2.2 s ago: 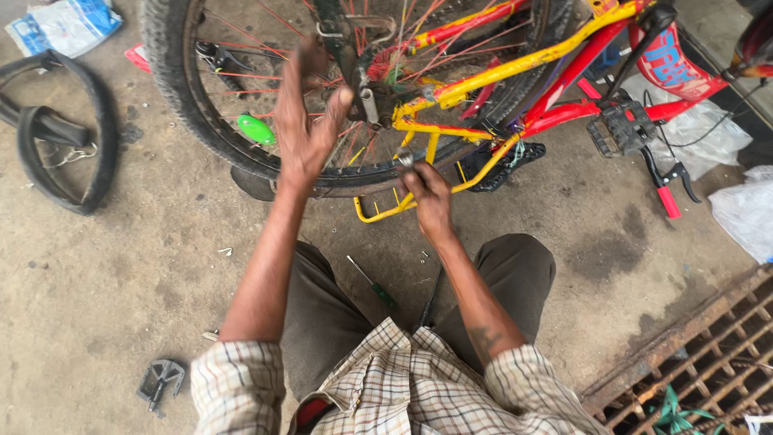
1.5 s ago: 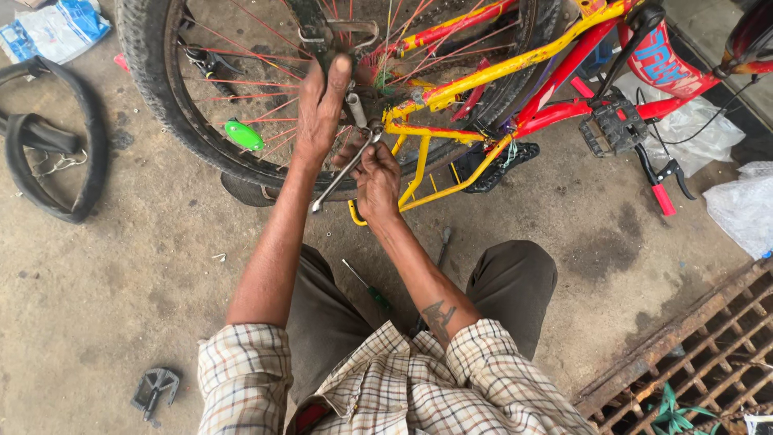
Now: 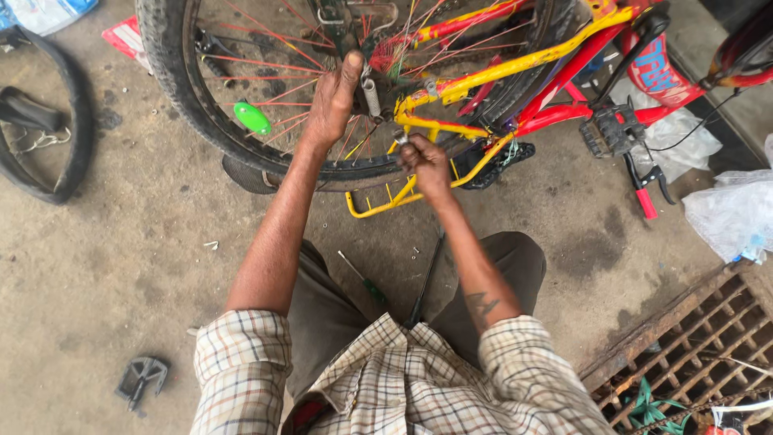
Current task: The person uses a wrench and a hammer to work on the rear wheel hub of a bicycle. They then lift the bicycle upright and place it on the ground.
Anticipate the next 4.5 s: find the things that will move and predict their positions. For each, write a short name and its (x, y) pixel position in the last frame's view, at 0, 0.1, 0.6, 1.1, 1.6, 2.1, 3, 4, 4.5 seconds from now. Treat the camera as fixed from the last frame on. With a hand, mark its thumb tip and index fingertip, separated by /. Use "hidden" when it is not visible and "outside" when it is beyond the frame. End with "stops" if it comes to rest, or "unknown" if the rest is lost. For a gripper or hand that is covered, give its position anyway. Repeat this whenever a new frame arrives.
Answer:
silver wrench: (402, 150) (398, 160) (465, 107) (366, 162) (402, 151) (468, 96) (416, 140) (367, 143) (466, 78)
black metal kickstand with spring: (338, 24) (337, 30) (340, 37) (327, 24) (324, 23) (322, 32) (321, 20) (322, 21) (316, 25)
left hand: (351, 56)/(354, 87) (349, 58)/(361, 89) (351, 59)/(358, 91) (339, 26)/(342, 52) (341, 24)/(354, 58) (343, 27)/(348, 68) (344, 25)/(359, 58) (344, 26)/(359, 60) (340, 26)/(354, 67)
right hand: (404, 141)/(401, 146) (395, 141)/(388, 146) (418, 129)/(420, 128) (384, 135)/(375, 133) (402, 139)/(397, 140) (418, 127)/(416, 130) (417, 145)/(413, 139) (387, 133)/(379, 129) (428, 130)/(422, 122)

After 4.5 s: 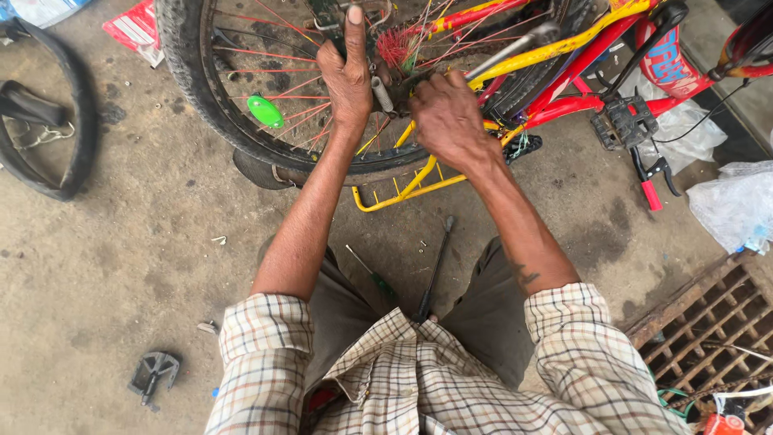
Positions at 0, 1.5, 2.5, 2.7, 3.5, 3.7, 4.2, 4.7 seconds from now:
silver wrench: (481, 70) (444, 173) (337, 241) stops
left hand: (354, 18)/(366, 60) (351, 22)/(370, 60) (359, 19)/(354, 9) (349, 28)/(360, 64) (353, 38)/(368, 75) (355, 30)/(367, 73) (354, 32)/(368, 56) (355, 31)/(360, 76)
right hand: (437, 123)/(431, 115) (416, 187)/(403, 185) (440, 76)/(424, 106) (430, 97)/(413, 119) (437, 111)/(422, 129) (436, 110)/(422, 117) (434, 107)/(419, 116) (427, 118)/(418, 119)

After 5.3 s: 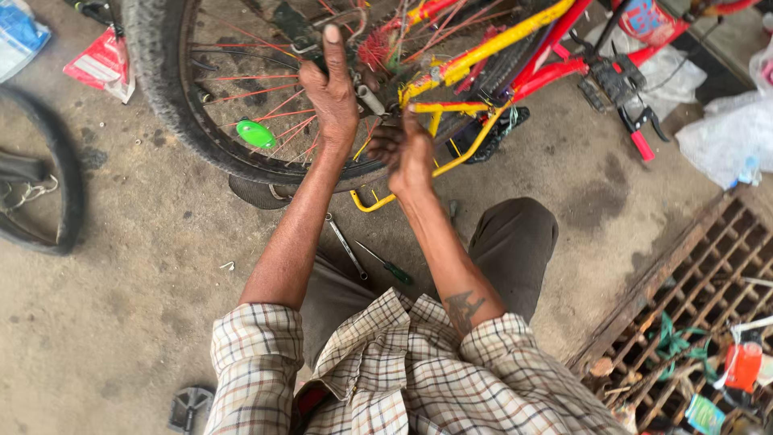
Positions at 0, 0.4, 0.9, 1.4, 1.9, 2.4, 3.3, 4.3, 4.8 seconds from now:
left hand: (333, 40)/(351, 64) (325, 44)/(347, 80) (329, 41)/(349, 71) (331, 38)/(354, 70) (331, 35)/(347, 79) (333, 39)/(356, 68) (332, 37)/(354, 71) (330, 40)/(354, 63) (333, 42)/(357, 62)
right hand: (407, 111)/(389, 119) (407, 113)/(396, 119) (404, 109)/(404, 113) (421, 101)/(413, 107) (406, 109)/(401, 113) (419, 112)/(406, 118) (417, 109)/(395, 122) (423, 107)/(398, 120) (426, 106)/(414, 109)

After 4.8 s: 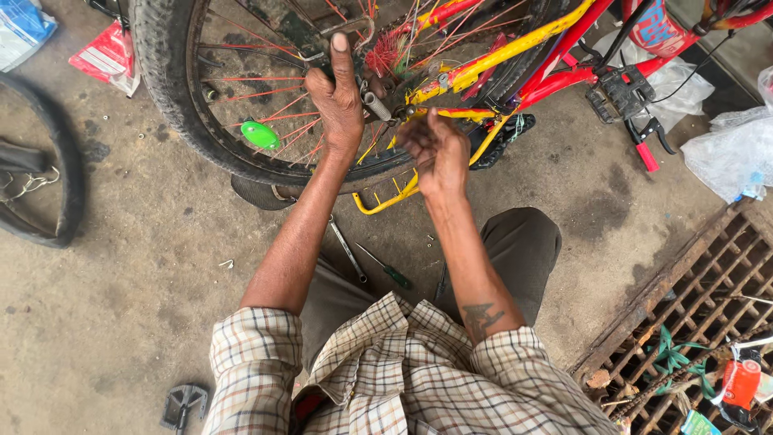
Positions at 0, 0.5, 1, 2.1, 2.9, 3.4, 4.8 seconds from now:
black metal kickstand with spring: (302, 33) (296, 31) (296, 28) (304, 33) (276, 50) (260, 50) (232, 80)
small steel axle nut: (401, 116) (402, 119) (397, 122) (409, 133) hidden hidden hidden
left hand: (340, 45)/(364, 65) (337, 42)/(362, 77) (335, 42)/(347, 85) (348, 52)/(348, 77) (324, 65)/(340, 68) (336, 72)/(350, 83) (306, 81)/(343, 88)
right hand: (431, 111)/(419, 114) (413, 121)/(406, 125) (403, 118)/(389, 130) (422, 127)/(416, 126) (402, 128)/(377, 143) (418, 71)/(416, 65) (411, 83)/(435, 87)

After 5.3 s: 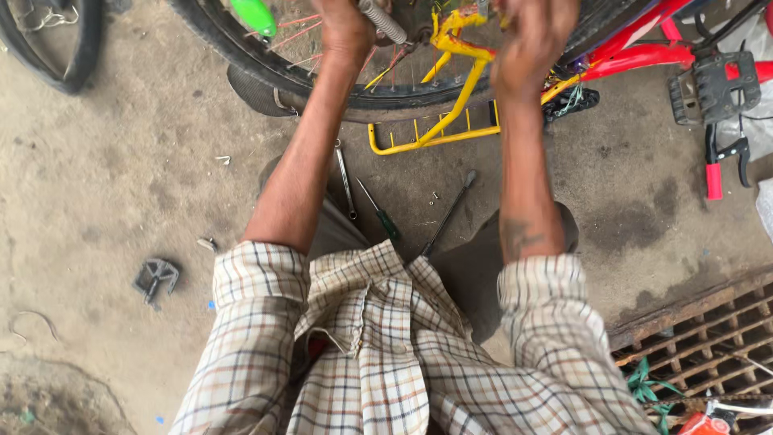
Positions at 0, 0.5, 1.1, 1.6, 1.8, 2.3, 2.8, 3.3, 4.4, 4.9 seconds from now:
green-handled screwdriver: (378, 210) (378, 210) (426, 160) (450, 90) (445, 84) (412, 78) (458, 120) (503, 54) (493, 45) (487, 46)
right hand: (494, 35)/(494, 28) (396, 205)/(398, 186) (425, 181)/(428, 172) (461, 109)/(455, 105) (453, 102)/(447, 94) (417, 84)/(409, 78) (477, 138)/(469, 137) (522, 71)/(530, 57) (498, 65)/(506, 59) (498, 77)/(496, 67)

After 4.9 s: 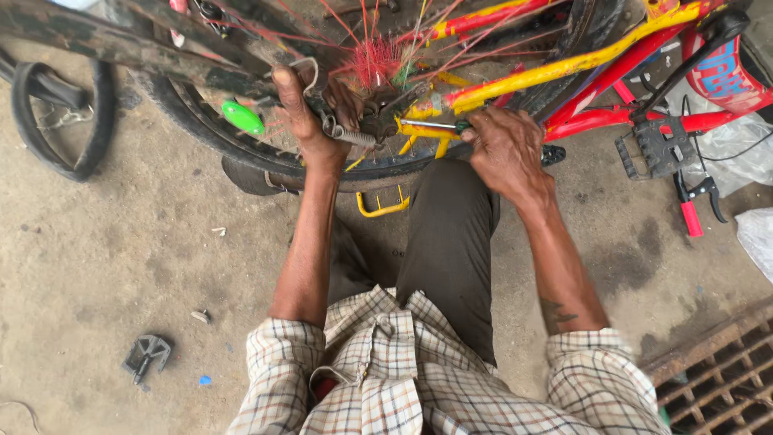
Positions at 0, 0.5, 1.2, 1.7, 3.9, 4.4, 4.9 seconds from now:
green-handled screwdriver: (449, 127) (461, 159) (424, 226) stops
black metal kickstand with spring: (211, 58) (211, 33) (53, 271) (171, 300) (192, 264) stops
left hand: (280, 82)/(327, 104) (240, 59)/(277, 69) (19, 227)/(56, 259) (195, 280)/(210, 300) (221, 118)/(195, 104) (182, 89)/(151, 62) (176, 100)/(145, 81)
right hand: (468, 145)/(465, 136) (477, 181)/(484, 168) (442, 234)/(449, 230) (435, 215)/(443, 209) (641, 39)/(660, 36) (533, 161)/(535, 163) (490, 152)/(486, 155)

